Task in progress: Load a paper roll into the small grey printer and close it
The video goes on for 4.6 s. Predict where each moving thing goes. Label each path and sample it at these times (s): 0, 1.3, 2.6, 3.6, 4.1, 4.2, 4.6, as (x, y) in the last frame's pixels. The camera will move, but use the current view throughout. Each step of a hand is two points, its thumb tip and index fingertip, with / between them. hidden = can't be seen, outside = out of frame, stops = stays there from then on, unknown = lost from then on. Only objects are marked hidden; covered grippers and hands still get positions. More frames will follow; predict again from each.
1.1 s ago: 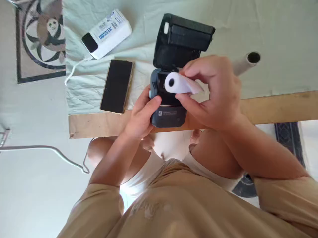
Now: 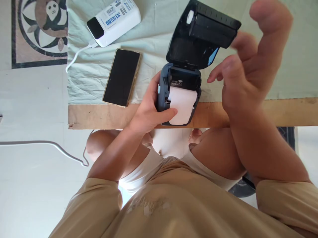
white paper roll with narrow core: (182, 100) (178, 114) (221, 75) stops
white paper roll with wide black core: (255, 65) (255, 65) (255, 65) (255, 65) (275, 52) (273, 55) hidden
left hand: (180, 109)/(170, 70) (151, 74)/(169, 88) (168, 81)/(175, 81) (168, 78)/(175, 78) (168, 78)/(174, 77) (167, 77)/(174, 77) (169, 83)/(173, 76)
right hand: (224, 66)/(250, 5) (185, 107)/(188, 66) (221, 93)/(219, 54) (245, 62)/(272, 37) (263, 55)/(274, 39) (269, 52)/(274, 40) unknown

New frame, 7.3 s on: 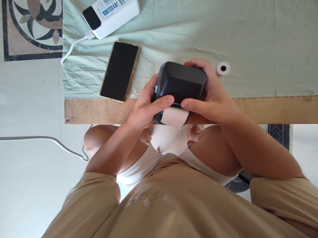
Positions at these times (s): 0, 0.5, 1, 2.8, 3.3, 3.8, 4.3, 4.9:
small grey printer: (179, 91) (178, 91) (176, 89) (178, 90) (179, 84) (176, 87) (176, 90) (175, 92)
white paper roll with narrow core: (222, 69) (222, 69) (222, 69) (222, 69) (222, 69) (222, 69) (222, 69) (239, 74)
white paper roll with wide black core: (175, 116) (175, 114) (172, 112) hidden (257, 61) (246, 62) (252, 62) (252, 62)
left hand: (169, 93)/(169, 83) (153, 68)/(172, 83) (149, 72)/(164, 82) (164, 73)/(173, 78) (172, 75)/(175, 77) (170, 81)/(172, 78) (174, 82)/(171, 76) (172, 82)/(170, 78)
right hand: (175, 107)/(180, 68) (176, 100)/(181, 65) (176, 105)/(179, 70) unknown

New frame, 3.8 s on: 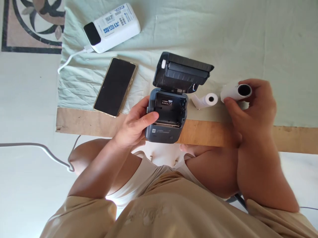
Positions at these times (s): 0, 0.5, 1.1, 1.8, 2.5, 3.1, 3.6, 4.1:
white paper roll with narrow core: (207, 100) (207, 100) (224, 117) (173, 103) (166, 113) (172, 121) (170, 130) (168, 131)
left hand: (160, 112)/(165, 104) (164, 114)/(164, 101) (161, 113)/(163, 101) (160, 109)/(160, 100) (155, 108)/(161, 101) (168, 131)/(162, 91) (167, 130)/(157, 85) (163, 120)/(162, 94)
right hand: (225, 103)/(234, 88) (210, 112)/(216, 94) (218, 118)/(230, 106) (174, 106)/(174, 106) (175, 114)/(168, 124) (168, 118)/(169, 110) (176, 119)/(179, 116) (169, 119)/(176, 89)

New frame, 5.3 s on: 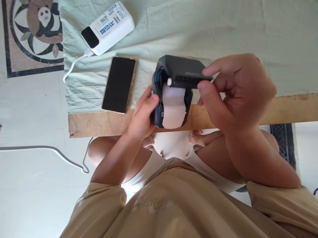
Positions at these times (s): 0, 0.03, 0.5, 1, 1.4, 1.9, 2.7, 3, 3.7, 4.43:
small grey printer: (172, 96) (173, 96) (175, 99) (171, 98) (171, 99) stops
white paper roll with narrow core: (174, 97) (175, 95) (177, 97) (197, 85) (212, 76) (205, 81) stops
white paper roll with wide black core: (245, 69) (245, 69) (245, 69) (245, 69) (245, 69) (245, 69) (185, 90) (177, 91) (176, 103) (173, 123)
left hand: (156, 84)/(167, 91) (160, 87)/(167, 90) (163, 95)/(169, 92) (157, 89)/(164, 93) (154, 85)/(165, 93) (158, 87)/(166, 92) (160, 89)/(166, 91) (160, 91)/(166, 90) (173, 109)/(164, 89) (167, 104)/(165, 92)
right hand: (198, 83)/(198, 79) (205, 77)/(204, 78) (182, 100)/(179, 98) unknown

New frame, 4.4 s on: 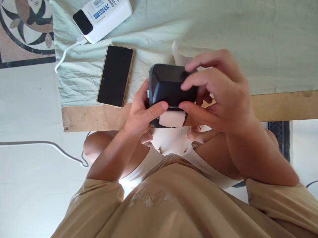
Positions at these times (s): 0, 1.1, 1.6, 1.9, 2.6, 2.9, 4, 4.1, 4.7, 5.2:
small grey printer: (171, 94) hidden (173, 92) (174, 95) (160, 91) (164, 90) (165, 91) stops
white paper roll with narrow core: (207, 74) (207, 74) (207, 74) (207, 74) (207, 74) (207, 74) (214, 67) (215, 68) (209, 73) (220, 71)
white paper roll with wide black core: (172, 118) hidden (172, 107) (177, 92) outside (286, 36) (250, 55) stops
right hand: (182, 101)/(181, 93) (220, 75)/(214, 68) (192, 89)/(191, 88) (204, 77)/(198, 86) unknown

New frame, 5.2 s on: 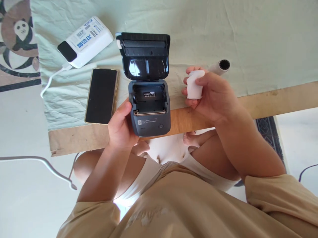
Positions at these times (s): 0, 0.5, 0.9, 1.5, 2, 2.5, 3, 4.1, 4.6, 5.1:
small grey printer: (150, 108) (153, 108) (153, 110) (153, 112) (153, 109) (155, 106) (155, 108) (158, 110) (155, 114) (155, 111)
white paper roll with narrow core: (195, 85) (198, 79) (159, 93) (153, 99) (154, 110) (160, 116) (156, 130) (159, 106) (162, 108) hidden
left hand: (129, 96)/(139, 100) (138, 95)/(147, 98) (151, 107)/(148, 98) (152, 112)/(149, 98) (158, 118)/(148, 95) (164, 129)/(127, 82) (142, 110)/(146, 93) (145, 102)/(150, 94) (150, 109)/(154, 97) (138, 98)/(144, 93)
right hand: (187, 80)/(188, 72) (188, 83)/(189, 56) (167, 98)/(157, 98) (162, 97)/(157, 108) (150, 131)/(162, 132) (162, 98)/(169, 102) (157, 114)/(151, 85) (169, 83)/(170, 90) (168, 110)/(157, 101) unknown

